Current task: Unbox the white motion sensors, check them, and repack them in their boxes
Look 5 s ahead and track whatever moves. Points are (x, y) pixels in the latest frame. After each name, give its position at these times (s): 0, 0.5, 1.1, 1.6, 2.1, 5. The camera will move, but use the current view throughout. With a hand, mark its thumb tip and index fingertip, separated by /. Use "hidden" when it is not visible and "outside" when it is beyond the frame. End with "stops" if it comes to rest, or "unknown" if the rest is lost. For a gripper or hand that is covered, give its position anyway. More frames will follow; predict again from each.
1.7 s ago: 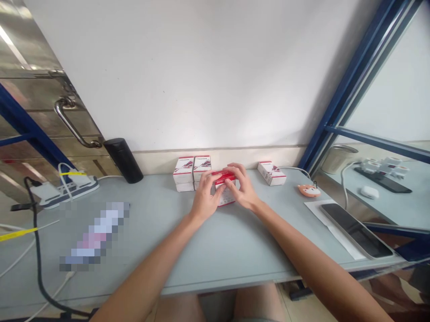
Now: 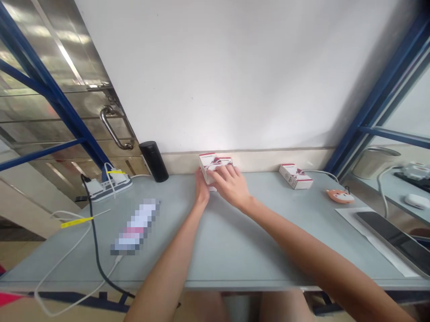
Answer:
white and red sensor box: (209, 166) (206, 162) (202, 161) stops
black smartphone: (396, 241) (396, 241) (396, 241) (396, 241) (396, 241) (389, 236)
left hand: (199, 171)/(206, 167) (200, 169)/(203, 164) (193, 167)/(196, 165) (189, 169)/(191, 165) (229, 185)/(230, 173) (238, 196)/(244, 194)
right hand: (214, 180)/(207, 174) (215, 171)/(208, 162) (225, 189)/(226, 169) (227, 196)/(224, 175) (227, 198)/(222, 181) (389, 253)/(386, 228)

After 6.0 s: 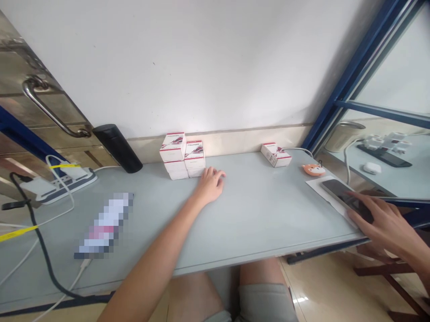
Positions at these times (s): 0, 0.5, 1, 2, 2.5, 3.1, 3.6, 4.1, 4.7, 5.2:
right hand: (349, 211)/(350, 195) (351, 212)/(355, 196) (352, 214)/(362, 208) (351, 211)/(349, 196) (354, 214)/(373, 209) (353, 214)/(367, 204) (348, 209)/(356, 200) (344, 208)/(345, 197) (349, 210)/(349, 196) (345, 208)/(351, 190)

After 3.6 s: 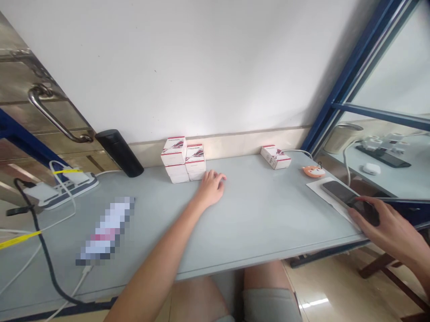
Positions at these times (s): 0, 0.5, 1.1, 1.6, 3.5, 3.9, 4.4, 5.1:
right hand: (349, 211)/(357, 202) (345, 210)/(345, 199) (350, 211)/(350, 197) (346, 209)/(351, 191) (345, 207)/(348, 188) (340, 206)/(345, 187) (340, 205)/(357, 180) (346, 204)/(367, 181)

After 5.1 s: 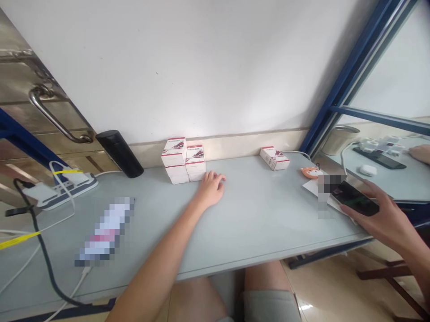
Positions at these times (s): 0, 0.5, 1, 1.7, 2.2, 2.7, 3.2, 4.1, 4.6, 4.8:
right hand: (342, 204)/(363, 182) (353, 206)/(368, 186) (344, 210)/(358, 186) (348, 209)/(356, 197) (357, 206)/(359, 193) unknown

